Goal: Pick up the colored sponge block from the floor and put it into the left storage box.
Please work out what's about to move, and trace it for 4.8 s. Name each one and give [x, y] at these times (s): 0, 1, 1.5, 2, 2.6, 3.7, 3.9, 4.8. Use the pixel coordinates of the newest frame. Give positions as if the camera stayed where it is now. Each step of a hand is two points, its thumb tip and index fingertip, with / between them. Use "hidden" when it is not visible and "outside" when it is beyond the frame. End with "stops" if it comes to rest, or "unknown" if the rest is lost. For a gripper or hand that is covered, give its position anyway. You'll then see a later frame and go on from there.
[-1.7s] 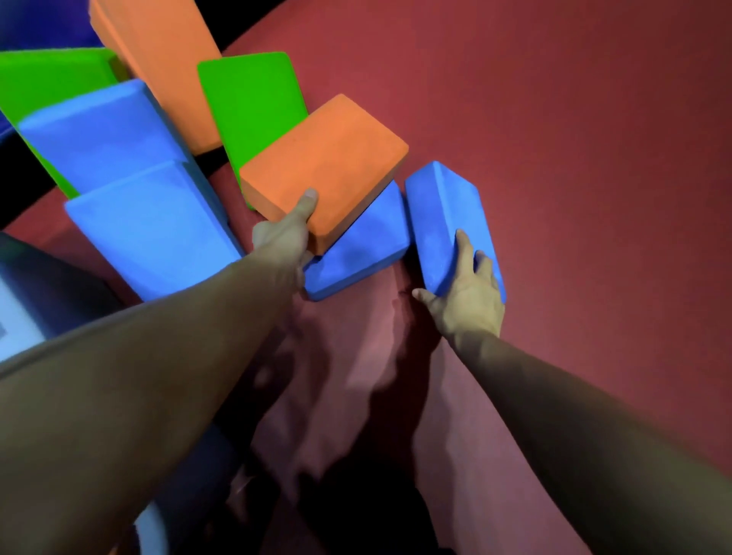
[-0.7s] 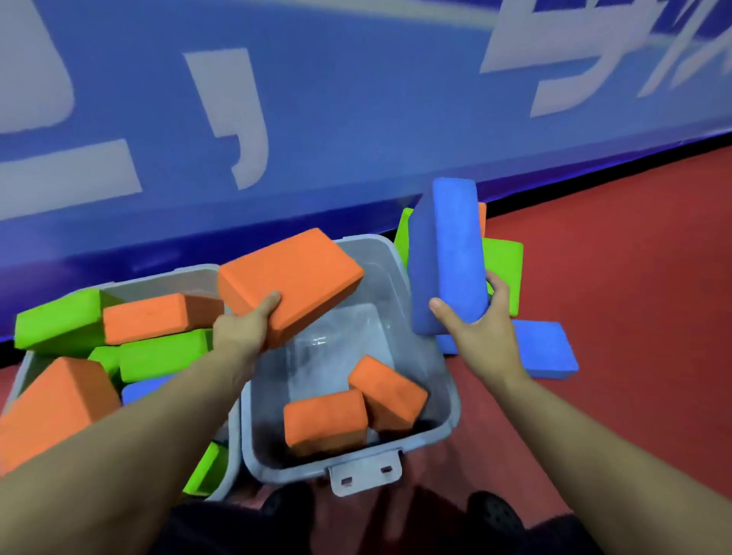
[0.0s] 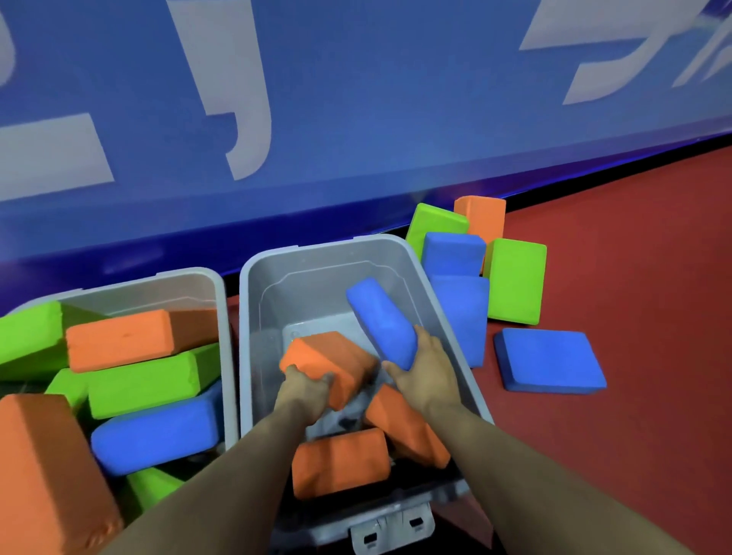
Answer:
orange sponge block: [329, 364] [326, 401] stops
blue sponge block: [382, 323] [412, 368] stops
blue sponge block: [462, 317] [462, 317] [462, 317] [467, 325] [496, 333] [287, 308] [299, 320] [292, 302]
blue sponge block: [549, 360] [549, 360] [549, 360] [554, 357] [570, 355] [381, 280] [375, 305] [360, 317]
left hand: [332, 372]/[300, 369] [477, 339]/[451, 307] [500, 315]/[483, 279] [487, 315]/[465, 285] [519, 341]/[498, 299] [278, 281]/[220, 282] [286, 294]/[251, 291] [343, 318]/[319, 293]
right hand: [385, 362]/[415, 327] [521, 358]/[548, 321] [514, 370]/[541, 347] [500, 379]/[539, 354] [564, 377]/[573, 362] [403, 317]/[397, 282] [400, 331]/[387, 303] [425, 345]/[435, 317]

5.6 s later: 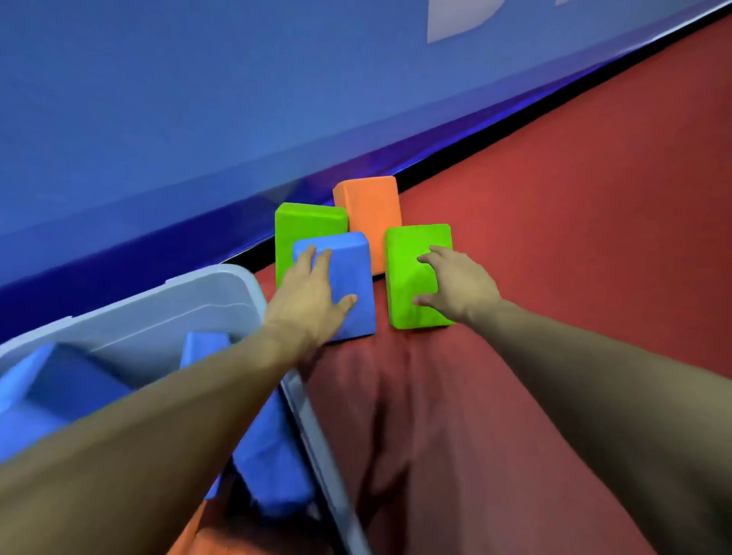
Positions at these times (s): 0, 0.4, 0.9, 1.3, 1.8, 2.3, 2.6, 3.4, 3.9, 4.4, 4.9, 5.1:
blue sponge block: [340, 285] [347, 280] [365, 287] [170, 334] outside outside outside outside stops
green sponge block: [417, 276] [422, 279] [438, 287] [454, 295] [185, 496] [199, 347] [219, 337] [238, 349] stops
green sponge block: [304, 229] [304, 229] [304, 229] [304, 229] [304, 229] [304, 229] [304, 229] [304, 229] [315, 237] [319, 253] [306, 213] [59, 215]
orange sponge block: [369, 215] [369, 215] [369, 215] [369, 215] [369, 215] [369, 215] [369, 215] [369, 215] [369, 218] [371, 225] [384, 207] [325, 187]
left hand: [353, 296]/[323, 249] [351, 272]/[332, 233] [374, 291]/[351, 267] [172, 380]/[32, 337] unknown
right hand: [412, 302]/[421, 256] [400, 267]/[408, 210] [421, 285]/[445, 248] [452, 289]/[531, 249] unknown

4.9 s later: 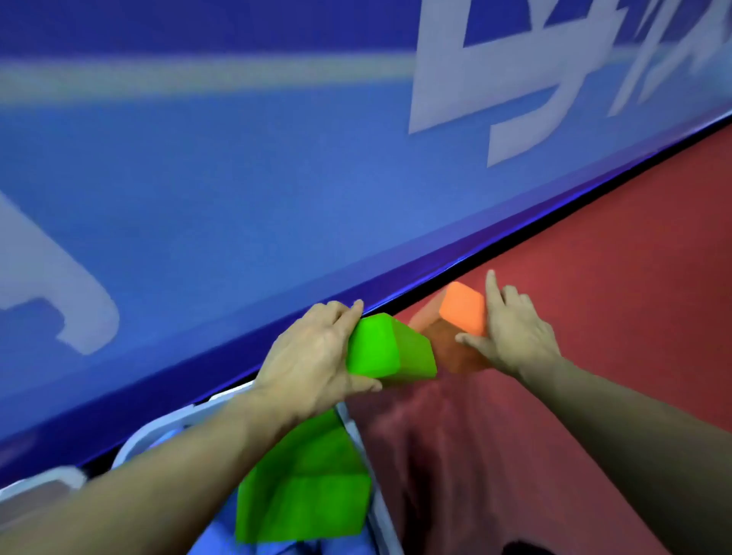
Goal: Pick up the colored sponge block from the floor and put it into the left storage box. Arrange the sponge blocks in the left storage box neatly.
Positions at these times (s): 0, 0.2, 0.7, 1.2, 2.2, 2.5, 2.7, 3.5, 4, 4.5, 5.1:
green sponge block: [389, 349] [226, 435] outside outside outside outside stops
orange sponge block: [453, 327] [414, 350] outside outside outside outside outside stops
gray plastic storage box: [40, 494] [40, 494] [40, 494] [40, 494] [40, 494] [40, 494] [40, 494] [40, 494] [40, 494] outside outside
left hand: [387, 383]/[364, 293] [236, 496]/[191, 363] outside outside outside outside outside unknown
right hand: [455, 336]/[494, 270] [432, 381]/[486, 305] outside outside outside outside outside unknown

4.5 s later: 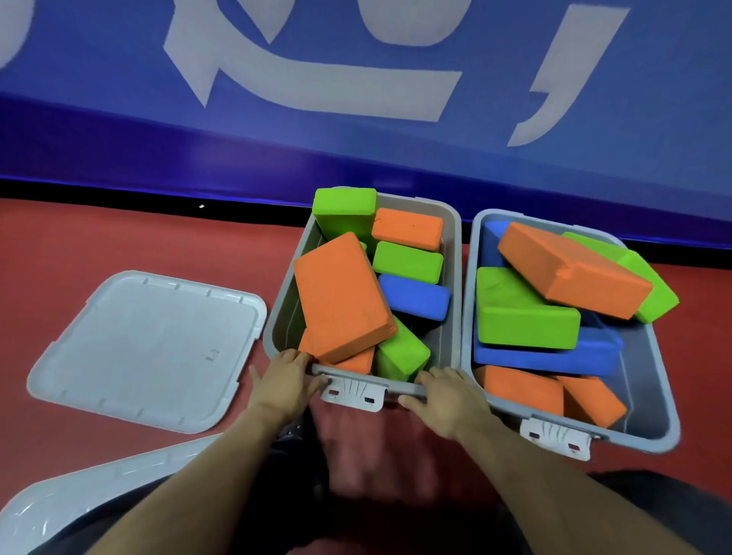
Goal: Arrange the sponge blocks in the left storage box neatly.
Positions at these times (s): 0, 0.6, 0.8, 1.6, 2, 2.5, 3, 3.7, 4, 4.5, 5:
gray plastic storage box: [368, 298] [402, 336] stops
orange sponge block: [342, 296] [342, 296] [374, 358] [376, 312] [340, 293] stops
orange sponge block: [343, 358] [343, 358] [343, 358] [343, 358] [343, 358] [380, 420] [381, 419] [364, 407] [363, 413] [369, 418] [371, 405]
green sponge block: [400, 349] [400, 349] [400, 349] [400, 349] [430, 400] [424, 395] stops
left hand: [328, 374]/[315, 366] [364, 456]/[352, 446] [371, 420]/[346, 408] [375, 332]/[341, 315] [343, 336]/[307, 324] [363, 389]/[348, 376] [372, 439]/[368, 390] [351, 416]/[354, 370] [346, 416]/[352, 373] [362, 432]/[371, 381] [365, 421]/[371, 371]
right hand: [400, 393]/[417, 385] [445, 448]/[482, 445] [441, 412]/[463, 400] [415, 329]/[416, 346] [424, 377]/[429, 368] [423, 414]/[432, 376] [419, 415]/[433, 378] [437, 405]/[432, 351] [438, 408]/[422, 353] [420, 424]/[416, 356] [432, 418]/[417, 357]

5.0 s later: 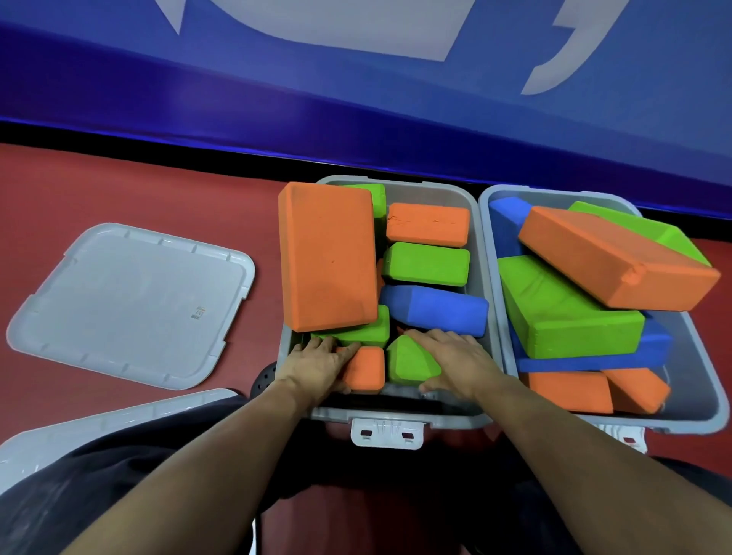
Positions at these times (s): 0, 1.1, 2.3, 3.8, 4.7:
green sponge block: [416, 359] [411, 361] [411, 366] [431, 370] [431, 370]
blue sponge block: [436, 310] [436, 310] [436, 310] [424, 315] [416, 328]
green sponge block: [359, 330] [374, 313] [367, 317] [360, 321] [361, 322]
left hand: [350, 384]/[358, 335] [353, 372]/[363, 327] [355, 378]/[364, 330] [363, 350]/[350, 312] [365, 357]/[351, 314]
right hand: [419, 383]/[407, 322] [411, 379]/[397, 327] [415, 387]/[399, 335] [416, 336]/[414, 288] [400, 340]/[406, 310]

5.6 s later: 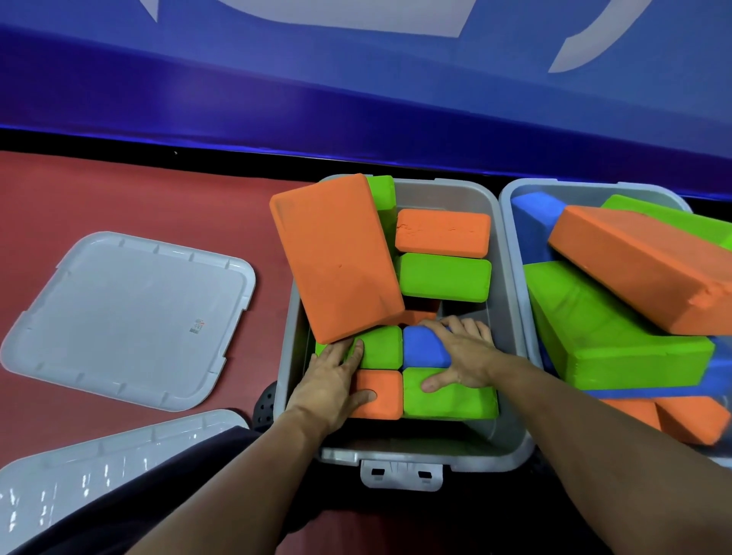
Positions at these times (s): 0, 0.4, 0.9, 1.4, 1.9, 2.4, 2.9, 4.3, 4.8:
orange sponge block: [337, 257] [337, 257] [338, 258] [338, 260] [368, 249] [402, 212] [395, 218] [344, 158] [347, 163]
orange sponge block: [443, 232] [443, 232] [443, 232] [443, 232] [443, 232] [443, 232] hidden [433, 197] [436, 194]
green sponge block: [445, 277] [445, 277] [445, 277] [445, 277] [445, 277] [445, 277] [445, 277] [445, 277] [425, 269]
left hand: [375, 388]/[358, 334] [387, 373]/[365, 350] [347, 272]/[286, 266] [334, 229]/[272, 238] [373, 254]/[323, 209] [370, 242]/[346, 167] [383, 249]/[367, 148] [343, 199]/[296, 121] [347, 204]/[300, 125]
right hand: [419, 389]/[418, 323] [415, 357]/[422, 298] [396, 322]/[410, 261] [394, 307]/[398, 249] [408, 274]/[442, 195] [433, 222]/[492, 146] [410, 232]/[452, 155] [416, 224]/[438, 186] [421, 335]/[410, 283]

